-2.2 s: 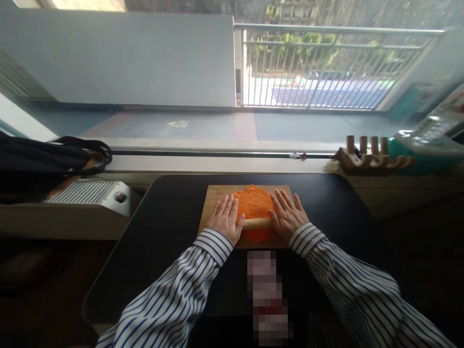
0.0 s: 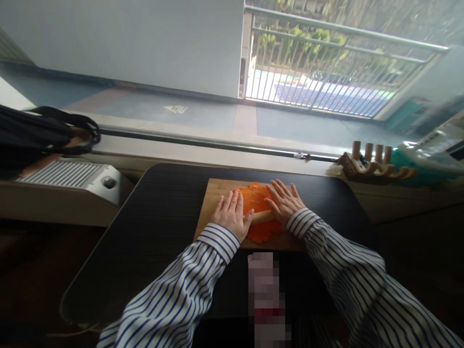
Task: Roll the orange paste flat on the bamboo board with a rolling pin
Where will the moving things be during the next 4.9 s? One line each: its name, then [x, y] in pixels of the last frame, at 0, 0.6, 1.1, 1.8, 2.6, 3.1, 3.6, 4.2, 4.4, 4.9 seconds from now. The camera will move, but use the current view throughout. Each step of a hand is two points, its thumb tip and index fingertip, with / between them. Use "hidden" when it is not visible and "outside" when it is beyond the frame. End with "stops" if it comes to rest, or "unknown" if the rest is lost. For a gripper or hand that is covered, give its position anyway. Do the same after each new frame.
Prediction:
wooden rolling pin: [261, 217] [261, 217] [262, 221] [261, 230] [242, 213] [243, 214] [243, 210] [243, 213] [241, 209] [240, 205]
left hand: [251, 211]/[241, 195] [252, 214]/[241, 196] [257, 221]/[247, 203] [245, 235]/[248, 222] [232, 212]/[227, 196] [232, 215]/[228, 200] [230, 206]/[225, 193] [230, 208]/[224, 192] [227, 197]/[223, 186] [227, 188]/[223, 178]
right hand: [267, 199]/[266, 185] [265, 197]/[266, 183] [269, 207]/[270, 192] [277, 234]/[274, 221] [254, 200]/[251, 189] [256, 204]/[255, 189] [252, 195]/[253, 184] [255, 199]/[257, 186] [254, 193]/[256, 182] [251, 186]/[255, 176]

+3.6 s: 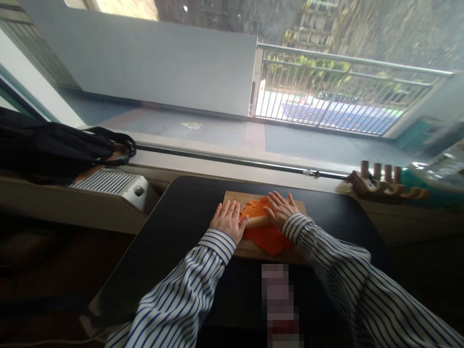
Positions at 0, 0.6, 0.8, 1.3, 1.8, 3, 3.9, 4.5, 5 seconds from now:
wooden rolling pin: [257, 221] [257, 224] [255, 220] [253, 216] [255, 225] [254, 216] [254, 208] stops
left hand: [246, 217]/[240, 204] [245, 218]/[239, 203] [243, 208]/[238, 197] [242, 199]/[238, 190] [244, 218]/[239, 203] [247, 207]/[238, 194] [245, 186]/[242, 181] [247, 184]/[243, 179] [247, 181]/[242, 178]
right hand: [265, 207]/[266, 196] [268, 211]/[269, 198] [267, 205]/[268, 195] [264, 199]/[267, 189] [268, 216]/[271, 202] [266, 207]/[266, 197] [267, 191]/[267, 186] [265, 195]/[267, 189] [266, 191]/[266, 187]

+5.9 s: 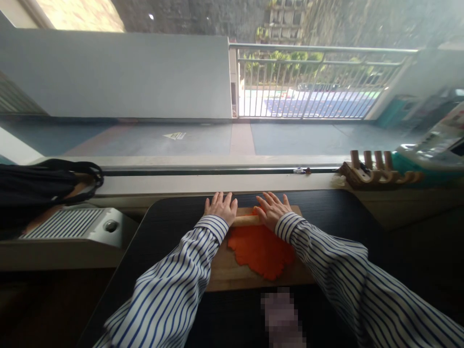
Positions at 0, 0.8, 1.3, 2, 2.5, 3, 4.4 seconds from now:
wooden rolling pin: [247, 220] [245, 218] [251, 229] [259, 243] [254, 250] [265, 251] [266, 238]
left hand: [235, 200]/[230, 193] [232, 199]/[228, 193] [241, 219]/[231, 207] [249, 250]/[238, 231] [232, 261]/[232, 245] [242, 261]/[244, 247] [257, 231]/[246, 212]
right hand: [255, 208]/[257, 197] [252, 201]/[249, 193] [260, 222]/[260, 205] [274, 252]/[270, 229] [283, 257]/[273, 240] [294, 253]/[286, 243] [276, 215]/[272, 206]

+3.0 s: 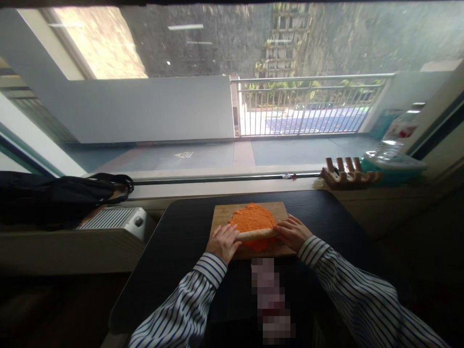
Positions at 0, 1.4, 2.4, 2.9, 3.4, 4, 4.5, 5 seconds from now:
wooden rolling pin: [255, 235] [257, 226] [256, 228] [258, 227] [255, 218] [257, 222] [256, 218] [258, 227]
left hand: [238, 242]/[240, 232] [249, 219]/[241, 207] [247, 219]/[234, 210] [249, 223]/[241, 213] [246, 210]/[238, 203] [251, 216]/[241, 207] [248, 208]/[238, 202] [255, 224]/[245, 212]
right hand: [278, 235]/[272, 229] [265, 208]/[263, 203] [265, 211]/[264, 203] [265, 213]/[265, 204] [257, 200]/[256, 194] [262, 207]/[261, 199] [256, 198]/[256, 193] [265, 216]/[266, 206]

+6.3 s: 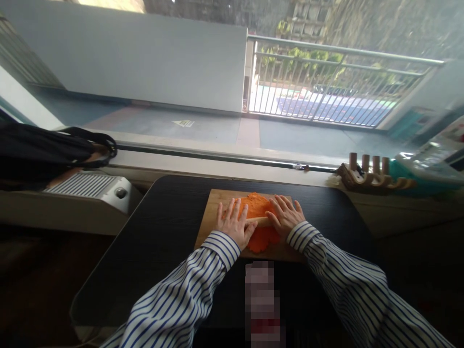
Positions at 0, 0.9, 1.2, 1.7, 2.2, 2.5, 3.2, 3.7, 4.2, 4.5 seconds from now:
wooden rolling pin: [260, 222] [253, 210] [258, 215] [258, 226] [257, 224] [253, 227] [251, 211] [251, 215] [252, 217] [250, 213]
left hand: [256, 222]/[247, 204] [248, 199]/[239, 189] [253, 209]/[242, 196] [253, 232]/[246, 212] [240, 228]/[239, 221] [237, 231]/[235, 221] [240, 196]/[232, 188] [240, 207]/[234, 194] [240, 205]/[234, 193] [240, 202]/[234, 192]
right hand: [268, 212]/[270, 200] [259, 189]/[260, 183] [264, 199]/[264, 192] [273, 221]/[275, 208] [280, 220]/[277, 213] [274, 222]/[271, 212] [263, 193]/[262, 187] [266, 204]/[265, 194] [266, 203]/[266, 193] [265, 199]/[264, 189]

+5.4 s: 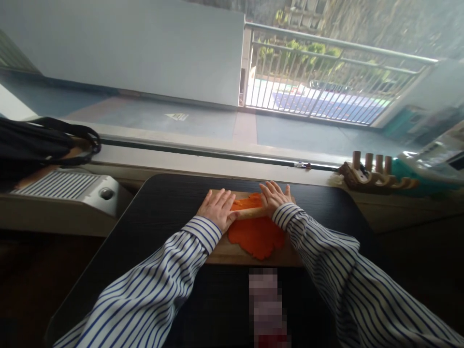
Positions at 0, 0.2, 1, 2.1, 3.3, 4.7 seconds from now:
wooden rolling pin: [249, 213] [250, 214] [249, 219] [249, 223] [249, 228] [236, 234]
left hand: [240, 211]/[235, 196] [239, 213]/[236, 197] [242, 221]/[236, 200] [244, 228]/[236, 203] [243, 238]/[237, 216] [222, 237]/[223, 219]
right hand: [262, 195]/[260, 185] [262, 198]/[261, 188] [266, 205]/[265, 193] [266, 214]/[267, 199] [266, 225]/[269, 207] [254, 217]/[250, 205]

